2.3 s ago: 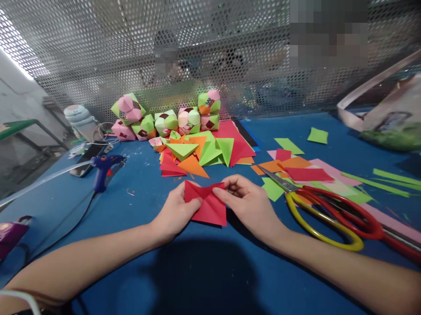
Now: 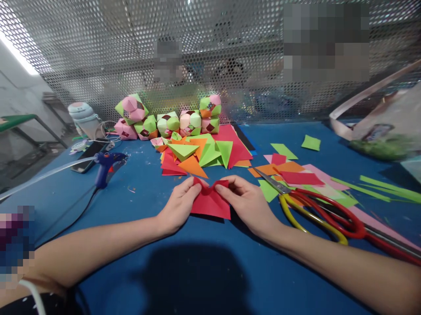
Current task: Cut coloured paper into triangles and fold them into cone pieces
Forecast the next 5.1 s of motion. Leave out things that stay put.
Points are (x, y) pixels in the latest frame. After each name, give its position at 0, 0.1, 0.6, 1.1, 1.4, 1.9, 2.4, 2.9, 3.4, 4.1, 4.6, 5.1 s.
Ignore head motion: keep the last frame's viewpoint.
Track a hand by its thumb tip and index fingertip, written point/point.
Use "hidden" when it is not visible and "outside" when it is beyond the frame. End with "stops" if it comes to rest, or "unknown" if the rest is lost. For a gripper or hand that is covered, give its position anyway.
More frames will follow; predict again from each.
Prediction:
red folded paper sheet: (212, 200) (212, 200) (212, 205) (207, 202) (206, 205) (207, 208) (206, 205) (207, 205) (209, 206) (209, 207) (208, 209) (210, 203)
left hand: (201, 184)/(209, 189) (202, 186)/(211, 188) (212, 194)/(215, 198) (208, 193)/(209, 196) (206, 192)/(207, 194) (207, 192)/(207, 194) (204, 187)/(203, 190) (208, 195)/(206, 196) (203, 198)/(208, 197) (210, 200)/(209, 198) (208, 200)/(208, 196) (206, 206)/(211, 195)
right hand: (216, 186)/(216, 188) (216, 185)/(216, 188) (212, 189)/(216, 193) (210, 195)/(208, 195) (210, 194)/(210, 198) (210, 196)/(210, 203) (211, 195)/(209, 203) (211, 195)/(212, 198) (217, 196)/(212, 200) (221, 198)/(211, 203) (215, 200)/(211, 202) (214, 196)/(212, 198)

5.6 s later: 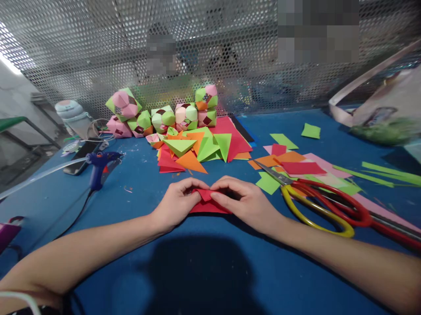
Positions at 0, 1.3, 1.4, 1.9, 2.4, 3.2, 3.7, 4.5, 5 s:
red folded paper sheet: (208, 202) (212, 210) (212, 211) (210, 208) (208, 204) (206, 200) stops
left hand: (205, 193)/(209, 192) (212, 198)/(210, 202) (212, 198)/(210, 202) (208, 196)/(211, 199) (204, 195)/(212, 194) (208, 191)/(210, 191) (209, 192)/(209, 191) stops

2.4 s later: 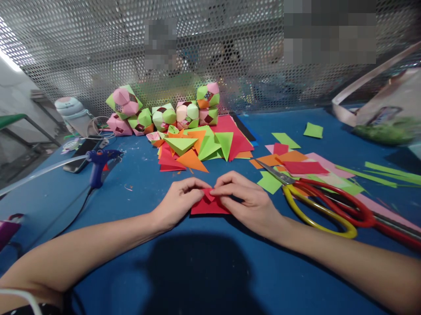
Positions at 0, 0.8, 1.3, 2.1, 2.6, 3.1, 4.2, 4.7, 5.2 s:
left hand: (205, 194)/(213, 193) (209, 190)/(211, 190) (210, 191)/(210, 190) (210, 187)/(207, 189) (210, 188)/(207, 189) (211, 189)/(209, 190) (212, 193)/(210, 192) (205, 189)/(212, 192) (209, 195)/(210, 198)
right hand: (221, 193)/(209, 197) (217, 193)/(205, 193) (214, 192)/(209, 185) (217, 190)/(210, 189) (218, 186)/(209, 189) (216, 190)/(208, 191) (214, 192)/(213, 200) (216, 192)/(213, 199) (212, 198)/(209, 199)

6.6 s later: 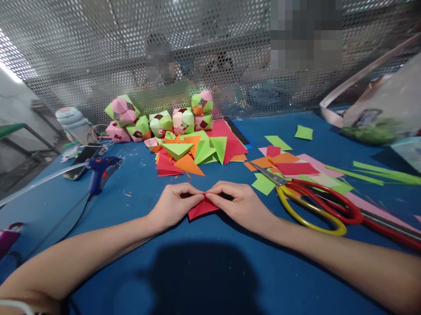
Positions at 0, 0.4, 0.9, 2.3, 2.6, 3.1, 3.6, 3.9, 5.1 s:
left hand: (204, 197)/(206, 201) (204, 198)/(207, 202) (200, 194)/(203, 200) (201, 194)/(193, 193) (203, 196)/(196, 194) (202, 198)/(197, 197) (201, 196)/(196, 195) (204, 196)/(195, 197) (207, 195)/(199, 196)
right hand: (209, 195)/(205, 201) (209, 197)/(207, 203) (212, 193)/(211, 201) (209, 191)/(211, 193) (211, 192)/(210, 195) (213, 197)/(205, 200) (208, 195)/(203, 193) stops

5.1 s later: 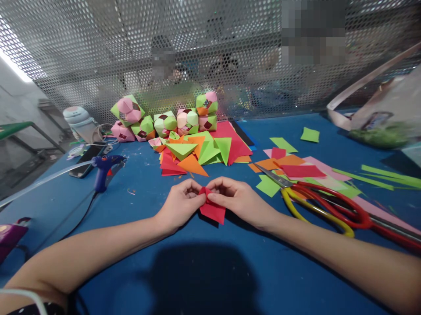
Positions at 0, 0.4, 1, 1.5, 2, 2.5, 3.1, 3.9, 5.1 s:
red folded paper sheet: (212, 207) (212, 208) (213, 209) (213, 214) (213, 215) (215, 209) (217, 215) (214, 207) (212, 198)
left hand: (211, 195)/(203, 195) (213, 196)/(206, 197) (211, 202)/(206, 198) (210, 204)/(207, 203) (213, 204)/(209, 207) (211, 197)/(214, 201) (214, 203)/(215, 207) (210, 193)/(212, 195) (209, 193)/(200, 196)
right hand: (208, 195)/(206, 194) (207, 196)/(210, 195) (208, 197)/(212, 198) (209, 197)/(209, 202) (210, 198)/(207, 203) (213, 192)/(210, 197) (214, 195)/(214, 202) (212, 195)/(211, 202) (215, 189)/(211, 190)

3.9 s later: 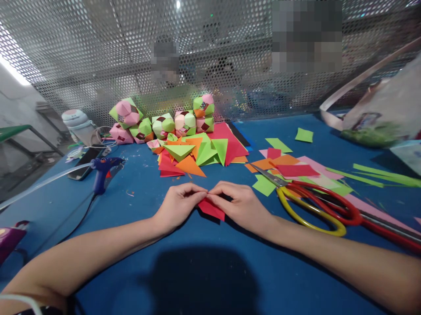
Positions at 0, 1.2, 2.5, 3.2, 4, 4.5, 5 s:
red folded paper sheet: (211, 207) (209, 198) (202, 195) (202, 195) (203, 197) stops
left hand: (207, 194)/(209, 196) (206, 193)/(198, 197) (206, 189)/(203, 190) (207, 190)/(204, 193) stops
right hand: (209, 195)/(208, 202) (212, 189)/(208, 190) (209, 192)/(206, 194) (211, 186)/(213, 190) (208, 186)/(206, 191) (203, 190)/(204, 193) (206, 194)/(208, 194)

